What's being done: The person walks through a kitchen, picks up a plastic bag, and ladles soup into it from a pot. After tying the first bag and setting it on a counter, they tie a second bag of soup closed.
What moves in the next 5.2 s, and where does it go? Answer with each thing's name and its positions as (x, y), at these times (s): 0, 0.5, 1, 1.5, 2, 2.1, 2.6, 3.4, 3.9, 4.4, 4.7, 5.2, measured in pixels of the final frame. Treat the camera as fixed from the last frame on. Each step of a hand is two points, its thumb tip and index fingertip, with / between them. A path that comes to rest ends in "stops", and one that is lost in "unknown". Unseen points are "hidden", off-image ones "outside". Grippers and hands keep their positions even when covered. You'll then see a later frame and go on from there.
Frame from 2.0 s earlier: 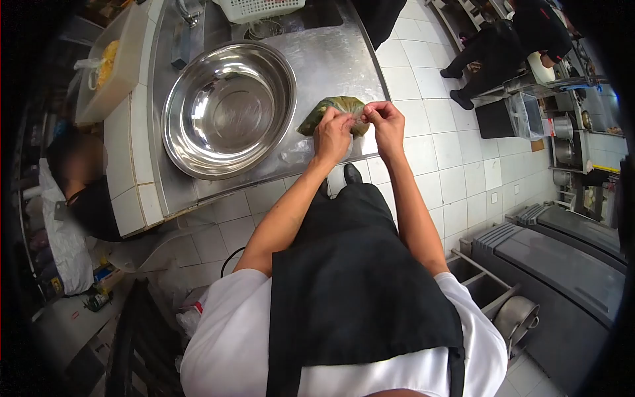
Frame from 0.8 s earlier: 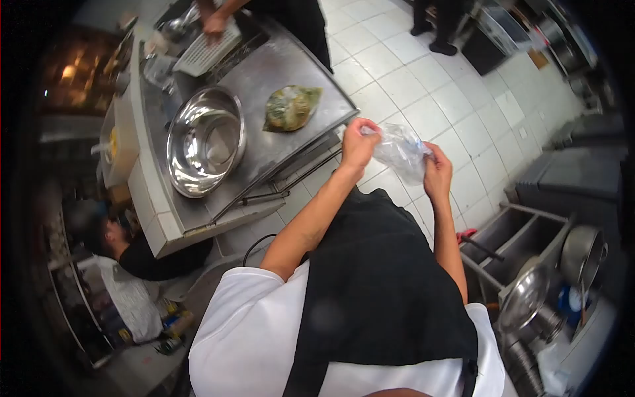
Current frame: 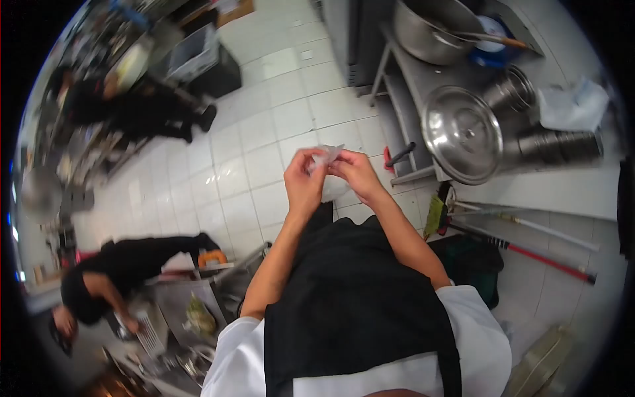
clear plastic bag with blue print: (329, 171) (322, 29) outside (310, 39) (355, 1) outside outside outside (360, 6) outside outside outside
steel ladle with wooden handle: (476, 37) (476, 37) (476, 37) (476, 37) (476, 37) (465, 34) (471, 7) (487, 35) (466, 45) (476, 41) (492, 36) (524, 25)
left hand: (325, 159)/(320, 153) (290, 25)/(287, 19) (262, 15)/(261, 10) (285, 33)/(289, 32) outside outside (406, 1)/outside (405, 3)/outside (403, 10)/(398, 1) outside outside outside
right hand: (332, 162)/(323, 152) (369, 8)/(361, 24) (296, 21)/(295, 17) (322, 63)/(321, 66) (513, 45)/(516, 51) (508, 29)/(506, 32) outside (520, 27)/(508, 31) (523, 53)/(504, 53) (540, 65)/(522, 60) (565, 70)/(550, 64) unknown

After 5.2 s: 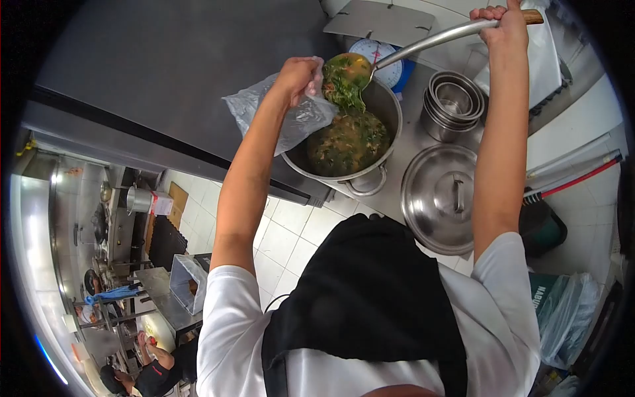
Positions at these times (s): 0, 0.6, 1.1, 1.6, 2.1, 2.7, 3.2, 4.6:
clear plastic bag with blue print: (288, 114) (256, 85) (265, 111) (266, 106) (232, 138) (243, 157) (244, 158) (270, 128)
steel ladle with wooden handle: (422, 45) (379, 44) (366, 46) (267, 85) (385, 77) (361, 111) (368, 110) (277, 94)
left hand: (317, 60)/(325, 63) (306, 68)/(321, 66) (292, 55)/(302, 51) (201, 77)/(204, 71) (162, 110)/(166, 100) (191, 155)/(195, 131) (196, 153)/(204, 129) (226, 94)/(230, 83)
right hand: (522, 2)/(512, 16) outside outside unknown

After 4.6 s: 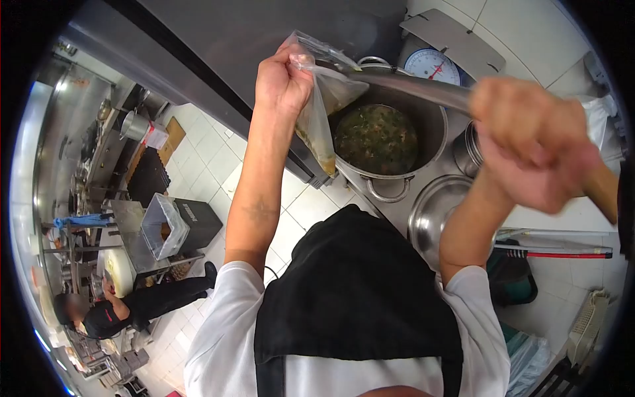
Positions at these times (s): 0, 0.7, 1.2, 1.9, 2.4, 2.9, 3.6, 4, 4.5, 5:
clear plastic bag with blue print: (322, 99) (324, 119) (322, 128) (313, 135) (306, 102) (341, 107) (328, 108) (326, 101) stops
steel ladle with wooden handle: (427, 89) (441, 113) (421, 121) (422, 148) (473, 109) (493, 46) (446, 69) (485, 69) (437, 116) (433, 129)
left hand: (289, 44)/(296, 35) (300, 80)/(307, 67) (301, 99)/(311, 84) (282, 105)/(288, 102) (262, 43)/(287, 34) (341, 28)/(352, 29) (302, 31)/(311, 27) (284, 42)/(295, 35) (300, 42)/(311, 35) (295, 44)/(310, 36)
right hand: (596, 158)/(545, 159) (480, 121)/(469, 125) (466, 123)/(468, 136) (516, 122)/(499, 137) (583, 112)/(577, 120) unknown

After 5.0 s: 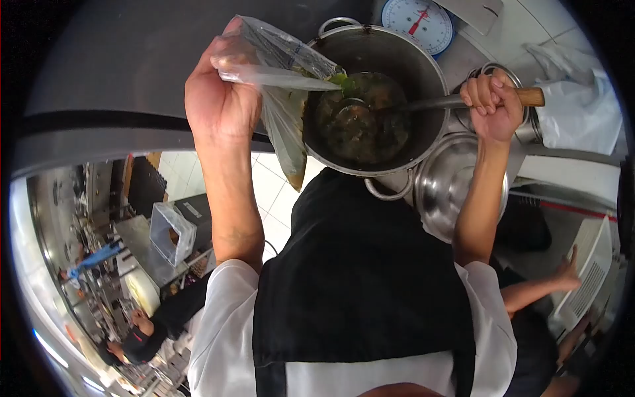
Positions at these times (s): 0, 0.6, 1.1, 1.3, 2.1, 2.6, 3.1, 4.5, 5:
clear plastic bag with blue print: (285, 97) (268, 87) (303, 78) (312, 77) (321, 82) (304, 76) (301, 72) (305, 66) (303, 64)
steel ladle with wooden handle: (432, 103) (451, 130) (517, 91) (522, 58) outside (506, 26) (465, 112) (461, 105) (461, 105)
left hand: (222, 40)/(237, 22) (221, 27)/(247, 9) (274, 13)/(298, 5) (295, 11)/(314, 6) (298, 15)/(311, 8) (264, 22)/(282, 7) (255, 20)/(282, 4) (260, 11)/outside (257, 10)/outside
right hand: (499, 80)/(501, 101) (556, 96)/(539, 117) unknown

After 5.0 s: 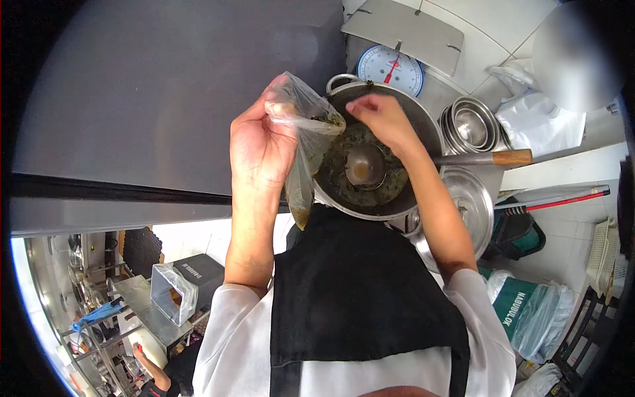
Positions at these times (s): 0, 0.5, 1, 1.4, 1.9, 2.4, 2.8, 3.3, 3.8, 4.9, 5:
clear plastic bag with blue print: (309, 142) (294, 145) (280, 152) (296, 127) (301, 118) (288, 122) (289, 124) (307, 124) (315, 121) (309, 109) (310, 108)
steel ladle with wooden handle: (442, 160) (442, 160) (442, 160) (446, 146) (455, 164) (435, 169) (437, 188) (454, 170) (509, 61) (488, 141) (467, 145)
left hand: (264, 91)/(282, 75) (242, 106)/(266, 94) (214, 106)/(227, 99) (211, 75)/(250, 50) (221, 61)/(263, 36) (208, 69)/(254, 43) (215, 66)/(262, 42) (246, 57)/(289, 38) (274, 45)/(296, 33) (237, 46)/(257, 27) (235, 48)/(253, 30)
right hand: (347, 105)/(351, 109) (335, 123)/(329, 126) (513, 175)/(513, 162) (487, 126)/(482, 135) (509, 163)/(490, 177) (508, 142)/(486, 159) (544, 205)/(505, 203) (543, 148)/(526, 158) unknown

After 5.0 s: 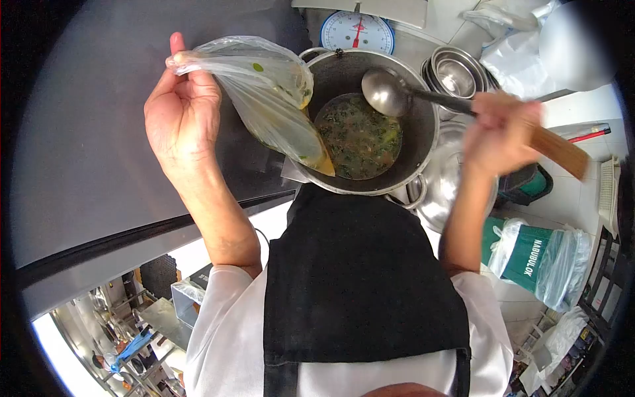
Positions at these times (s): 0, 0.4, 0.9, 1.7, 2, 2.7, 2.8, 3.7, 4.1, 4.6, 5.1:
clear plastic bag with blue print: (268, 99) (272, 99) (277, 107) (285, 117) (289, 116) (287, 106) (286, 103) (288, 96) (253, 112) (253, 194) (225, 343)
steel ladle with wooden handle: (456, 103) (397, 116) (413, 144) (446, 114) (481, 75) outside (436, 10) (420, 116) (410, 127) (410, 127) hidden
round steel pot lid: (451, 179) (451, 179) (451, 179) (451, 179) (451, 179) (451, 179) (451, 179) (451, 179) (463, 184) (510, 222) (387, 329)
left hand: (169, 63)/(183, 37) (176, 53)/(186, 27) (184, 56)/(191, 52) (197, 53)/(237, 39) (218, 41)/(241, 25) (217, 37)/(217, 34) (217, 38)/(218, 34) (166, 38)/(180, 25) (91, 61)/(155, 26) (93, 190)/(126, 113) (145, 344)/(141, 314)
right hand: (537, 105)/(507, 112) (420, 103)/(417, 117) (481, 116)/(461, 136) (543, 74)/(530, 90) unknown

